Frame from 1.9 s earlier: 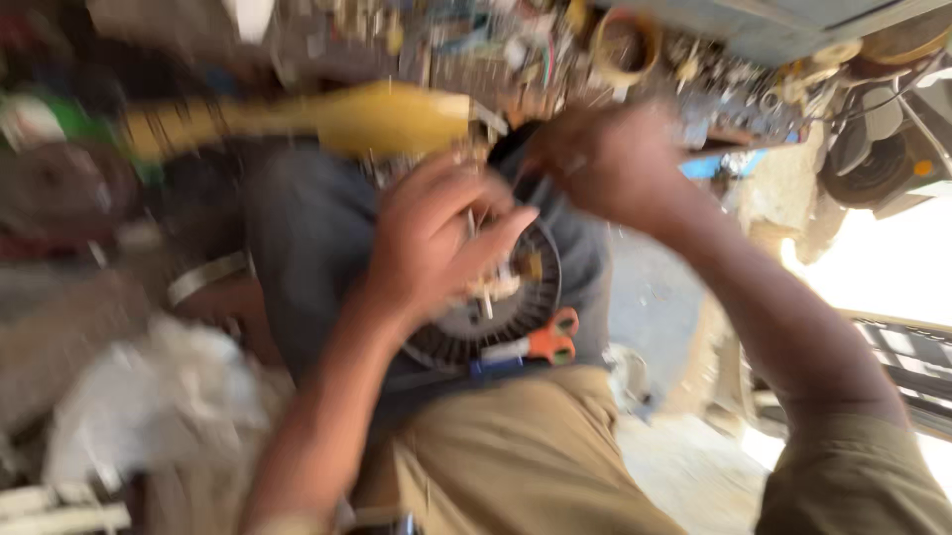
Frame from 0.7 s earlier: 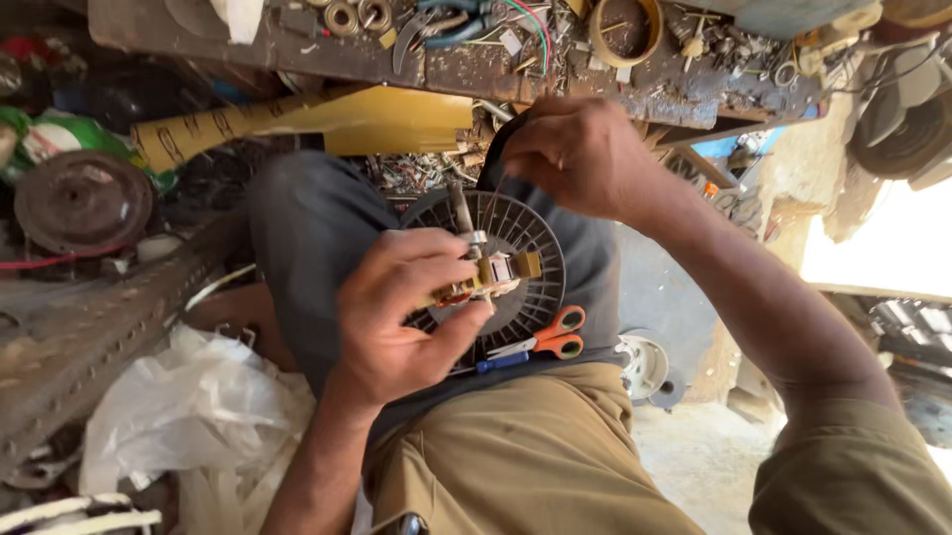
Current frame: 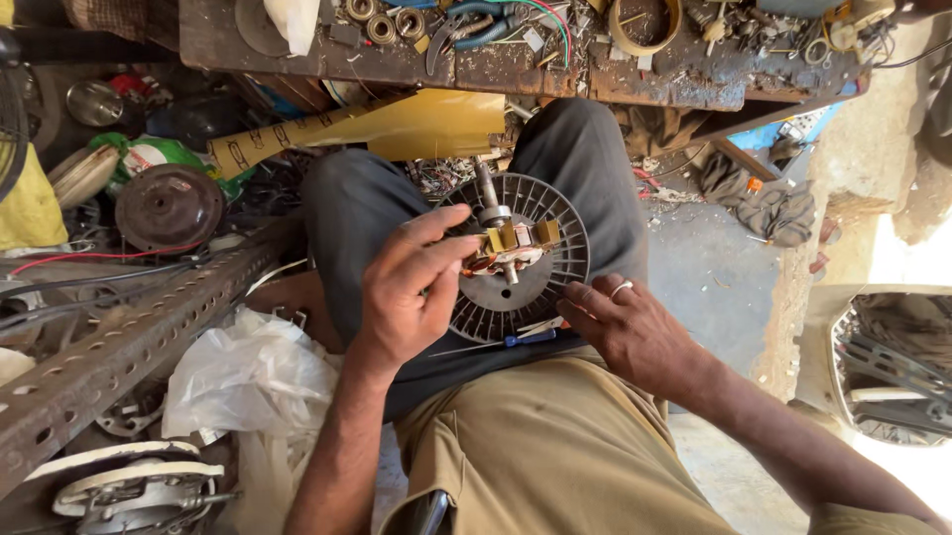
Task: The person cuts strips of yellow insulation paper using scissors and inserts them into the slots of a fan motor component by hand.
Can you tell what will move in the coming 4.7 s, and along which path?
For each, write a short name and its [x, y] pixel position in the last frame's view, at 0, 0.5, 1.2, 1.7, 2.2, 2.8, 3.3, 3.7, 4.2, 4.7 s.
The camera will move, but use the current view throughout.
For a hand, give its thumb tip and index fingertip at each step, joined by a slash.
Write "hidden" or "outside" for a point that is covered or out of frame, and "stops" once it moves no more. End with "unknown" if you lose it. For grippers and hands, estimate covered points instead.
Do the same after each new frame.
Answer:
orange-handled scissors: [562, 322] [562, 360] [518, 299] [512, 296] [489, 372] [476, 326] [483, 351] [528, 313] stops
fan motor stator with shaft: [504, 250] [515, 252] [515, 236] [514, 233] [491, 252] [496, 254] [501, 251] stops
left hand: [464, 257]/[469, 234] [481, 262]/[497, 250] [476, 258]/[491, 238] [470, 254]/[491, 234] [410, 273]/[399, 243] [440, 273]/[447, 261] [380, 253]/[368, 238] [352, 33]/[400, 59] [315, 202]/[321, 167] [504, 262]/[501, 245]
right hand: [588, 335]/[562, 305] [572, 386]/[548, 332] [552, 327]/[491, 291] [533, 320]/[485, 279] [514, 411]/[471, 365] [487, 355]/[460, 313] [502, 372]/[488, 350] [552, 333]/[546, 316] [564, 284]/[564, 260] [532, 272]/[531, 252]

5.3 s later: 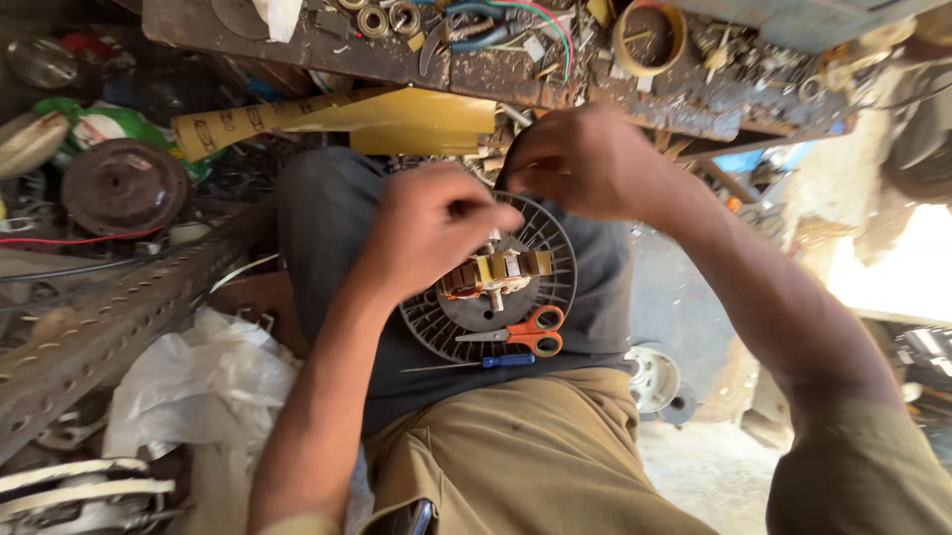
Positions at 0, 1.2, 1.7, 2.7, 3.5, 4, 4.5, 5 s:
thin copper wire: hidden [538, 172] [516, 179] [544, 156] [543, 155] [542, 154] [519, 176] [525, 189]
left hand: [492, 214]/[477, 207] [521, 229]/[504, 221] [502, 253]/[485, 253] [515, 315]/[514, 298] [510, 222]/[496, 220] [537, 225]/[511, 210] [514, 249]/[495, 243] [500, 274]/[492, 275]
right hand: [525, 199]/[524, 191] [566, 171]/[564, 164] [535, 171]/[525, 167] [529, 243]/[531, 239] [554, 216]/[550, 207] [575, 155]/[595, 156] [540, 160]/[537, 154] [543, 173]/[536, 170]

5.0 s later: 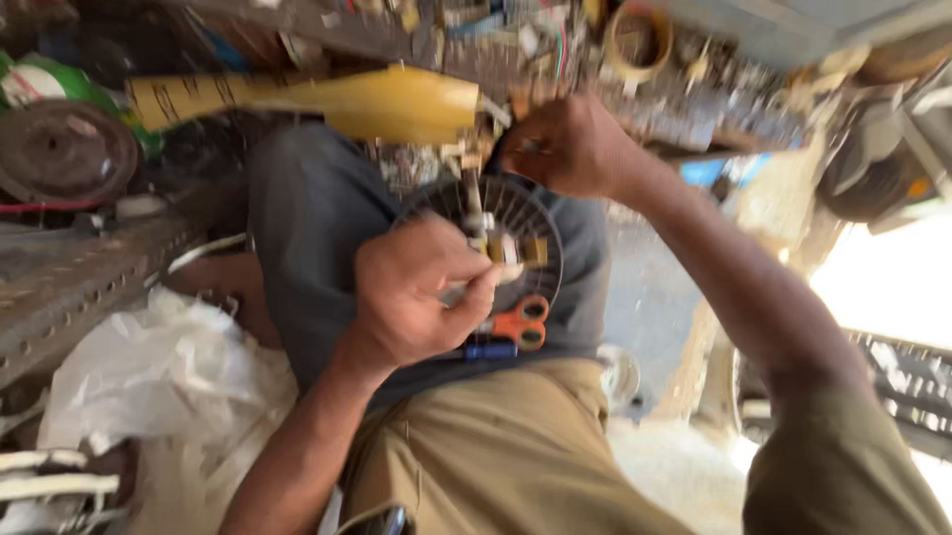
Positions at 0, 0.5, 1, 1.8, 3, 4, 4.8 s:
fan motor stator with shaft: [491, 256] [491, 256] [491, 256] [485, 259] [549, 246] [544, 262] [544, 262]
thin copper wire: [500, 186] [540, 145] [544, 156] [499, 188] hidden hidden hidden
left hand: [482, 273]/[474, 274] [496, 304]/[491, 298] [486, 270]/[472, 274] [480, 281]/[461, 242] [513, 280]/[510, 259] [532, 218]/[518, 207] [524, 274]/[518, 266]
right hand: [518, 169]/[510, 166] [504, 227]/[497, 217] [529, 266]/[514, 253] [517, 162]/[511, 158] [531, 274]/[540, 249] [568, 260]/[560, 248] [559, 304]/[576, 301]

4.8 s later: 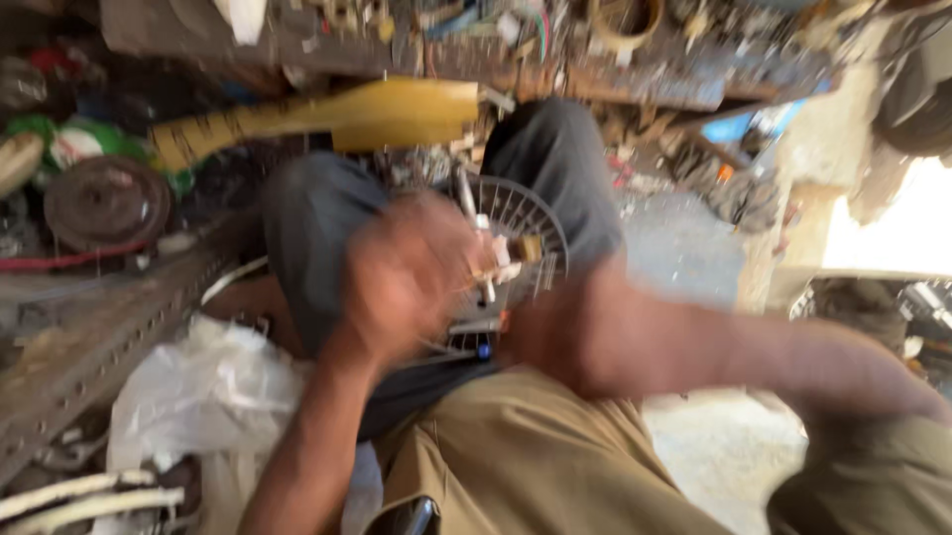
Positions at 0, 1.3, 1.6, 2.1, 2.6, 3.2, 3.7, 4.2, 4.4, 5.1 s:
left hand: [488, 269]/[482, 262] [485, 290]/[475, 286] [480, 204]/[464, 193] [490, 229]/[474, 218] [519, 231]/[495, 228] [499, 313]/[510, 283] [487, 258]/[465, 247] [496, 291]/[487, 285] [501, 233]/[482, 226] [500, 204]/[486, 192]
right hand: [541, 292]/[559, 288] [494, 197]/[500, 198] [539, 283]/[532, 285] [529, 203]/[525, 193] [528, 160]/[527, 159] [558, 274]/[549, 266] [524, 157]/[524, 151] [501, 210]/[502, 209] [529, 197]/[527, 189] [558, 278]/[548, 272]

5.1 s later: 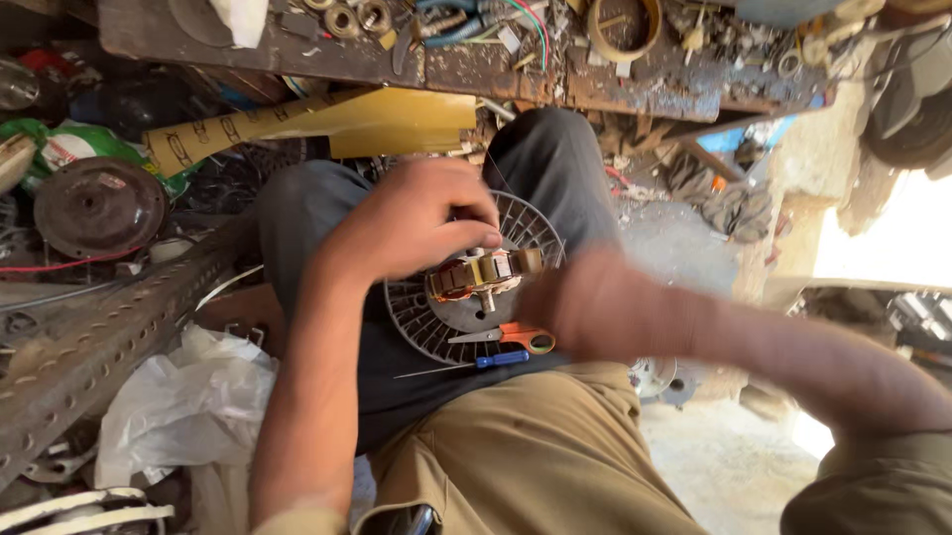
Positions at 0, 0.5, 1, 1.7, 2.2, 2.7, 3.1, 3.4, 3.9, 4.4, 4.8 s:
thin copper wire: hidden hidden [520, 176] hidden hidden hidden hidden hidden [527, 195] hidden hidden
left hand: [499, 225]/[486, 213] [498, 239]/[481, 228] [504, 251]/[485, 244] [492, 237]/[483, 225] [538, 274]/[514, 239] [486, 174]/[492, 164] [448, 182]/[443, 175] [513, 326]/[507, 305] [505, 241]/[489, 229] [502, 250]/[479, 244] [501, 312]/[495, 300]
right hand: [555, 298]/[545, 291] [542, 248]/[542, 243] [543, 185]/[544, 187] [543, 304]/[543, 292] [565, 214]/[557, 214] [601, 153]/[614, 132] [489, 245]/[481, 240] [512, 288]/[504, 272] [553, 292]/[552, 291] [541, 210]/[551, 205] [515, 247]/[504, 240]

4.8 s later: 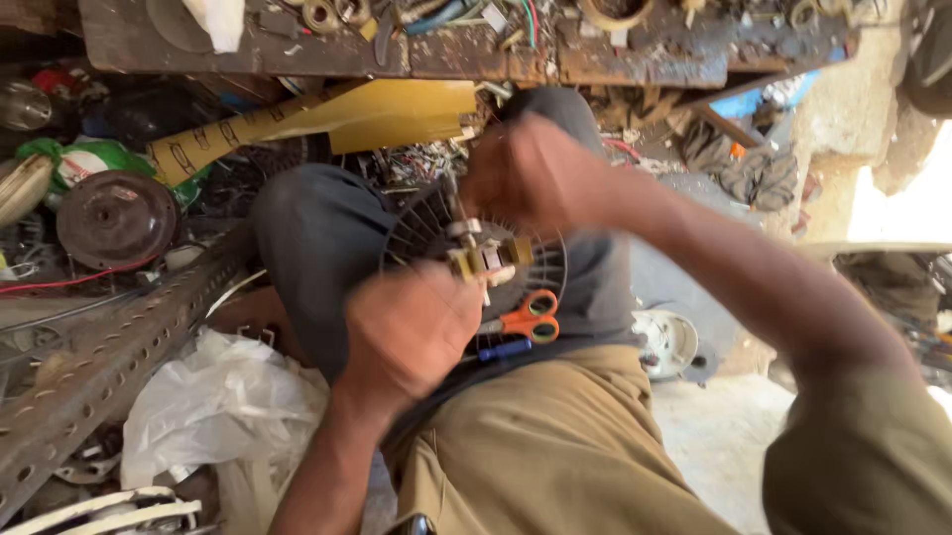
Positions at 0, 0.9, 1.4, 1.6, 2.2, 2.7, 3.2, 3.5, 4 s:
thin copper wire: hidden [495, 153] [493, 153] [493, 152] [490, 152] [486, 158] [482, 165] [479, 214] hidden
left hand: [478, 301]/[471, 290] [469, 235]/[461, 225] [485, 236]/[469, 217] [468, 297]/[461, 280] [481, 299]/[471, 287] [475, 284]/[471, 261] [482, 232]/[473, 222] [470, 262]/[456, 261] [480, 304]/[471, 308]
right hand: [492, 232]/[481, 226] [532, 308]/[522, 302] [529, 244]/[514, 240] [521, 302]/[508, 291] [508, 280]/[503, 274] [531, 333]/[518, 326] [529, 316]/[527, 311] [481, 179]/[475, 179] [481, 216]/[479, 216]

